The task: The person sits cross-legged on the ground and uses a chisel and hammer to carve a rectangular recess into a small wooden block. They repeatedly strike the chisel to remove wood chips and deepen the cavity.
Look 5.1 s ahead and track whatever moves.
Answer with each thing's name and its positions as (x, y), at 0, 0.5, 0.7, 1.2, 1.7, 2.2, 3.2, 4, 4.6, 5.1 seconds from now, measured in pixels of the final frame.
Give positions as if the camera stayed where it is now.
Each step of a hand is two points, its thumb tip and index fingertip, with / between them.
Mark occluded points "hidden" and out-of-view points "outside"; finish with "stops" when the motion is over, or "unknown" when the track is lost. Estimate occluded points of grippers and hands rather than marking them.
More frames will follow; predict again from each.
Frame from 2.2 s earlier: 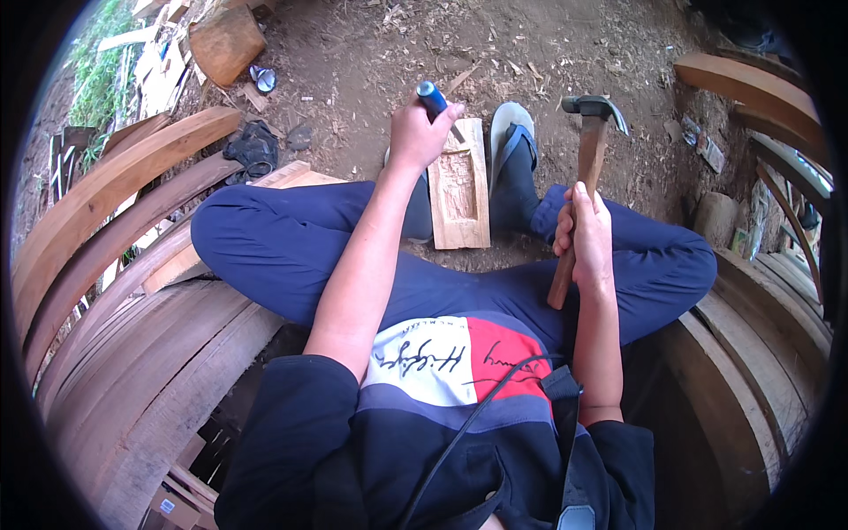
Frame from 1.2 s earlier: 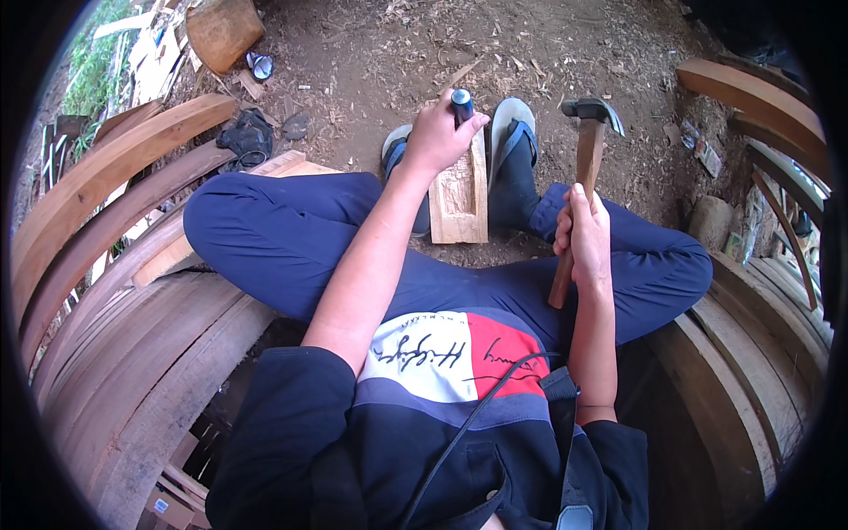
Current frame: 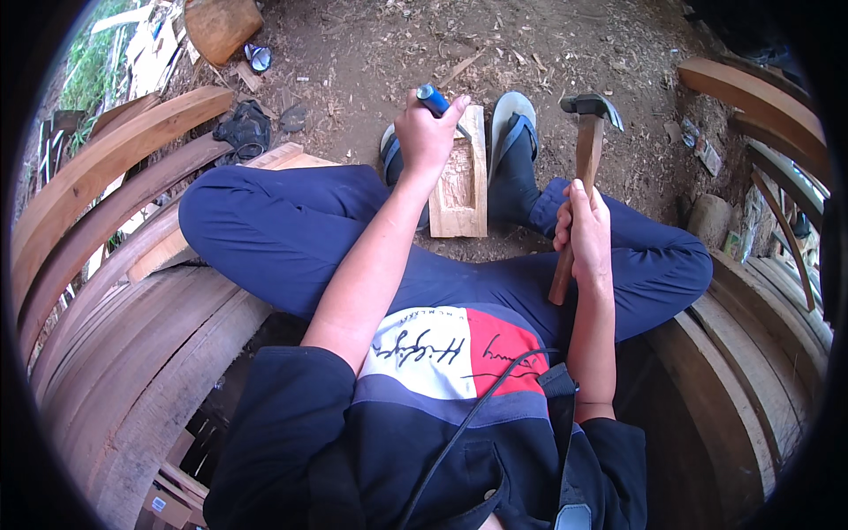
blue-handled chisel: (441, 109) (458, 116) (471, 124) (470, 120) (404, 94) (436, 102) (441, 108) (436, 96) (432, 96) (451, 109)
claw hammer with wooden handle: (584, 175) (575, 176) (563, 188) (532, 161) (621, 185) (570, 170) (544, 157) (496, 183) (499, 193) (494, 201)
left hand: (467, 100)/(435, 110) (486, 115)/(448, 117) (497, 127)/(462, 118) (488, 124)/(459, 118) (401, 64)/(394, 74) (451, 110)/(441, 92) (463, 117)/(437, 102) (453, 106)/(437, 98) (449, 110)/(432, 98) (463, 120)/(444, 109)
right hand: (576, 182)/(567, 197) (570, 189)/(557, 206) (571, 240)/(553, 232) (535, 198)/(546, 192) (619, 182)/(603, 197) (567, 179)/(561, 197) (546, 172)/(537, 183) (496, 193)/(503, 208) (494, 202)/(509, 211) (487, 214)/(509, 214)

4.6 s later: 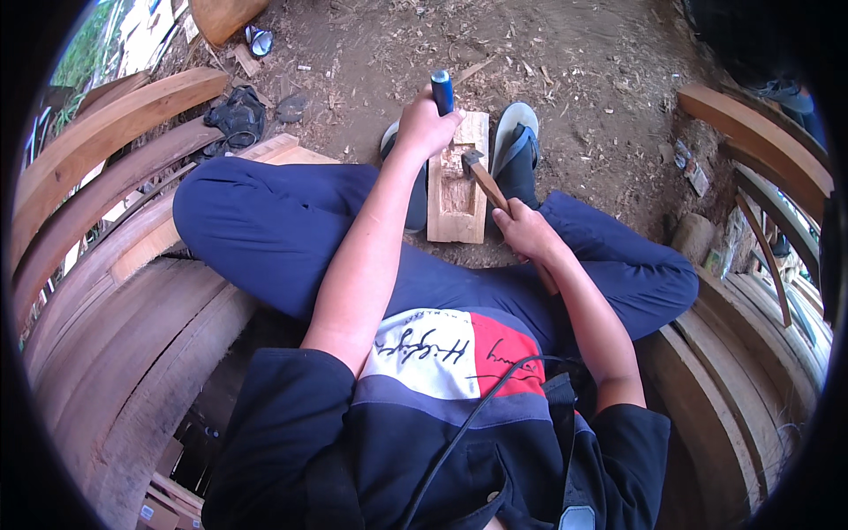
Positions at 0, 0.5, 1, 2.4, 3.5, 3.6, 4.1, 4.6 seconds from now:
blue-handled chisel: (444, 99) (461, 115) (454, 111) (453, 106) (444, 102) (450, 104) (523, 136) (456, 105)
claw hammer with wooden handle: (501, 203) (495, 210) (492, 213) (520, 201) (560, 177) (561, 177) (568, 182) (677, 238)
left hand: (460, 116)/(443, 101) (473, 127)/(454, 114) (469, 130)/(452, 120) (471, 117)/(456, 109) (465, 112)/(445, 105) (467, 117)/(448, 102) (505, 145)/(495, 126) (475, 110)/(458, 107)
right hand: (496, 212)/(508, 221) (488, 223)/(507, 223) (487, 228)/(507, 228) (525, 222)/(530, 212) (558, 179)/(546, 189) (557, 180)/(545, 187) (562, 187)/(554, 190) (651, 282)/(631, 246)

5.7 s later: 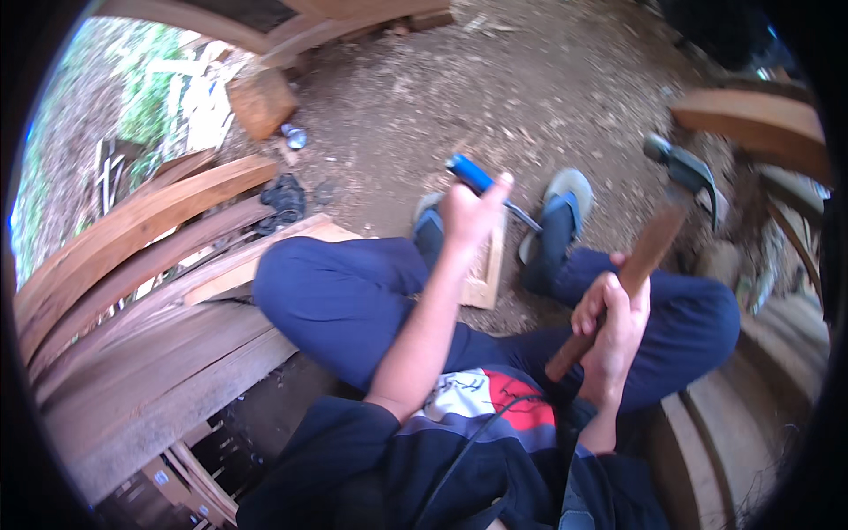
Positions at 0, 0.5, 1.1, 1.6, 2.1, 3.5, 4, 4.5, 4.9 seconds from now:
blue-handled chisel: (488, 188) (518, 191) (512, 190) (480, 188) (500, 196) (481, 194) (475, 194) (494, 200) (499, 207)
claw hammer with wooden handle: (641, 261) (612, 287) (628, 227) (604, 242) (590, 243) (570, 243) (567, 243) (559, 240) (541, 272)
left hand: (505, 183)/(496, 198) (504, 199)/(494, 196) (521, 198)/(512, 187) (495, 197)/(481, 187) (511, 211)/(501, 200) (499, 200)/(481, 196) (494, 199)/(476, 195) (507, 210)/(492, 201) (510, 215)/(500, 201)
right hand: (611, 275)/(614, 255) (592, 274)/(598, 251) (606, 250)/(605, 233) (590, 248)/(584, 239) (575, 249)/(572, 241) (555, 250)/(555, 244) (553, 251)/(553, 245) (554, 252)/(547, 257) (531, 308)/(540, 287)

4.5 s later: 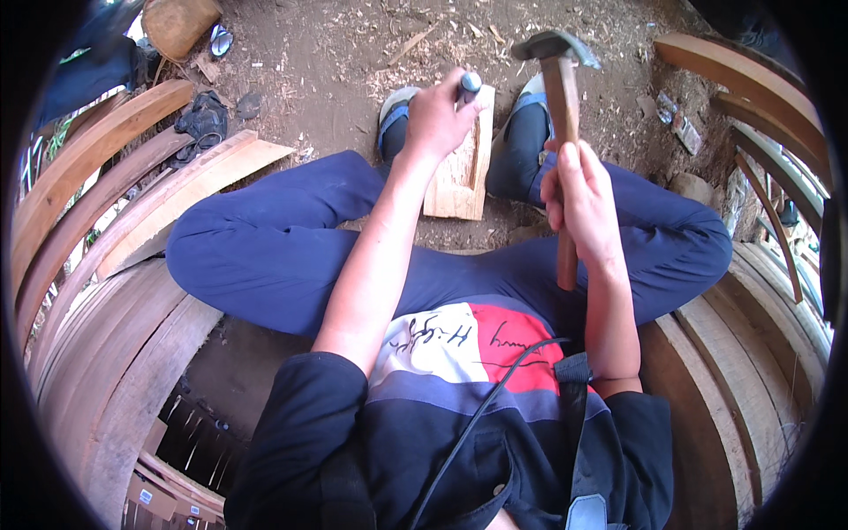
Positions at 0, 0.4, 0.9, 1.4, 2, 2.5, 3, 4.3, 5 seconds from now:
blue-handled chisel: (468, 90) (475, 98) (470, 102) (461, 105) (468, 101) (466, 94) (447, 98) (462, 104) (466, 101)
claw hammer with wooden handle: (566, 135) (564, 166) (552, 167) (517, 168) (521, 171) (616, 184) (539, 153) (547, 139) (624, 183)
left hand: (484, 102)/(464, 91) (489, 108)/(477, 91) (484, 102)/(472, 87) (480, 107)/(475, 88) (475, 108)/(474, 88) (478, 111)/(468, 98) (465, 99)/(453, 86) (477, 107)/(472, 85) (476, 117)/(466, 99)
right hand: (562, 147)/(546, 154) (556, 211)/(559, 185) (539, 212)/(546, 186) (527, 212)/(532, 196) (527, 219)/(534, 196) (542, 227)/(549, 197) (543, 181)/(552, 177) (551, 191)/(559, 178) (554, 230)/(556, 208)

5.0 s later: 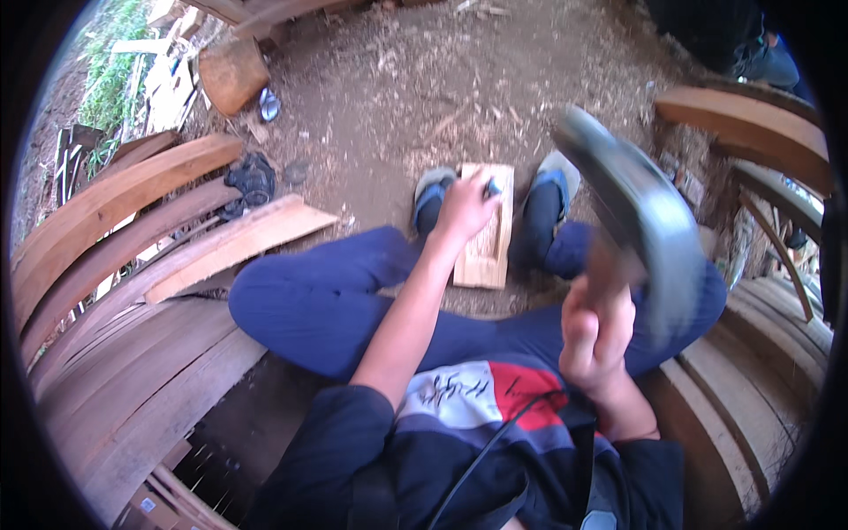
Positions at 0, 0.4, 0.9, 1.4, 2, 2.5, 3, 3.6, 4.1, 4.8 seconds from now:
blue-handled chisel: (490, 189) (489, 194) (487, 197) (482, 162) (412, 150) (428, 160) (458, 173) (455, 172) (457, 171) (465, 174)
claw hammer with wooden handle: (611, 258) (541, 249) (581, 195) (672, 213) (646, 205) (604, 210) (597, 214) (592, 217) (590, 217) (578, 216)
left hand: (498, 204)/(490, 188) (501, 204)/(493, 185) (504, 201)/(495, 189) (495, 124)/(487, 141) (421, 121)/(411, 129) (434, 138)/(429, 145) (476, 184)/(468, 169) (471, 179)/(462, 164) (473, 179)/(464, 165) (483, 183)/(474, 173)
right hand: (556, 300)/(559, 283) (542, 291)/(554, 276) (572, 231)/(562, 238) (678, 210)/(647, 211) (649, 200)/(622, 206) (597, 215)/(579, 222) (588, 219)/(574, 224) (583, 218)/(569, 223) (581, 218)/(567, 223) (567, 222)/(556, 229)

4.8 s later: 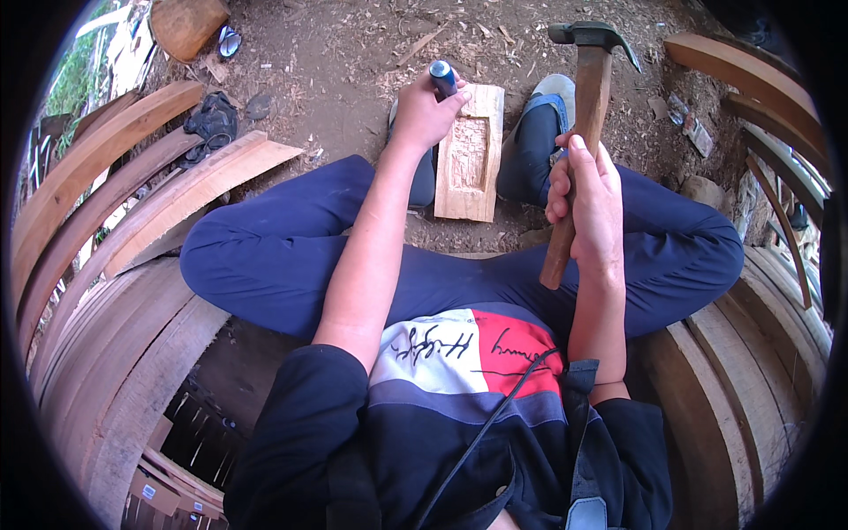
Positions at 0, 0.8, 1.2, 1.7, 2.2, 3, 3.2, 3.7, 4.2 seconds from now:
blue-handled chisel: (447, 83) (468, 96) (463, 95) (460, 96) (466, 103) (464, 105) (471, 109) stops
claw hammer with wooden handle: (587, 132) (594, 148) (612, 161) (512, 146) (666, 161) (499, 157) (624, 235) (547, 136) (514, 153)
left hand: (468, 95)/(457, 83) (481, 106)/(468, 96) (478, 103)/(466, 94) (474, 102)/(478, 85) (479, 113)/(472, 90) (481, 111)/(476, 93) (479, 114)/(476, 94) (474, 112)/(466, 91) (478, 113)/(474, 92)
right hand: (574, 138)/(559, 146) (584, 212)/(562, 187) (547, 207)/(545, 178) (514, 186)/(526, 181) (574, 202)/(577, 186) (516, 201)/(527, 199) (535, 230)/(535, 219) (547, 183)/(553, 181) (551, 200)/(546, 206)

